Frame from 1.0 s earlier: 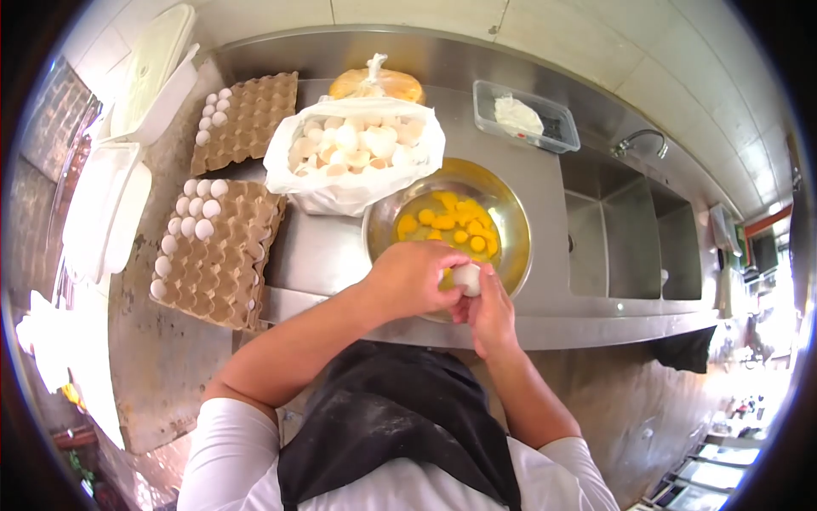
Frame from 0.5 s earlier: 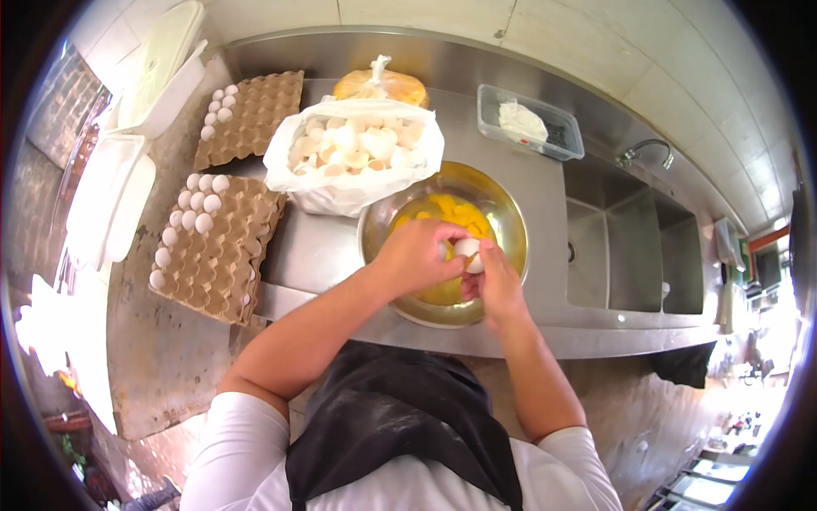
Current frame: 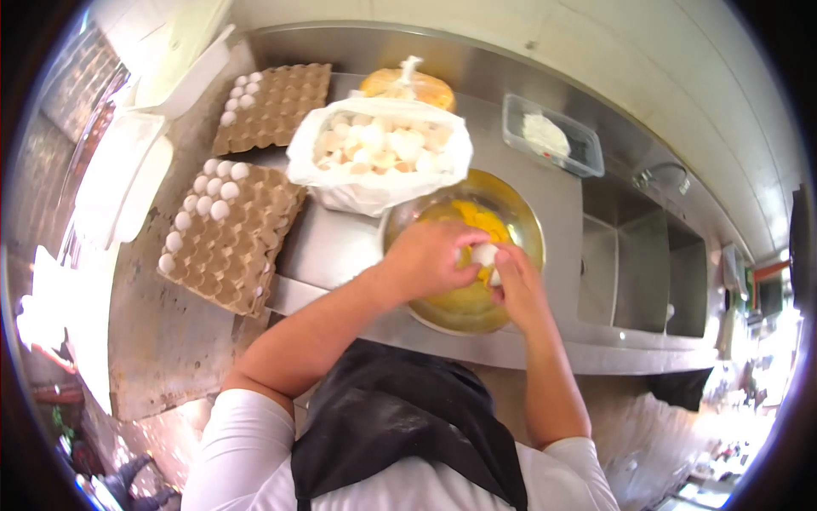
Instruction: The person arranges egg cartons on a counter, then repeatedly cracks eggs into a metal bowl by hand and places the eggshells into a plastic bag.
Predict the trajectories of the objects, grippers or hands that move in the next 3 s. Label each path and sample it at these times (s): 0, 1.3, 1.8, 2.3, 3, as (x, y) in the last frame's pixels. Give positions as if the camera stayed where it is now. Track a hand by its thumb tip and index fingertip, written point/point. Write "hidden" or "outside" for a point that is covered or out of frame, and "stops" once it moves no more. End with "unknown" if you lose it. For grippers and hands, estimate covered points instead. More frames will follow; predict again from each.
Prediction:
white egg: (484, 257) (255, 267) (512, 307) (522, 369) (485, 301)
left hand: (474, 266)/(480, 235) (209, 246)/(245, 227) (375, 319)/(386, 292) (449, 323)/(465, 296) (477, 315)/(489, 285)
right hand: (499, 250)/(490, 252) (260, 279)/(252, 241) (500, 316)/(524, 290) (511, 372)/(534, 361) (514, 292)/(479, 284)

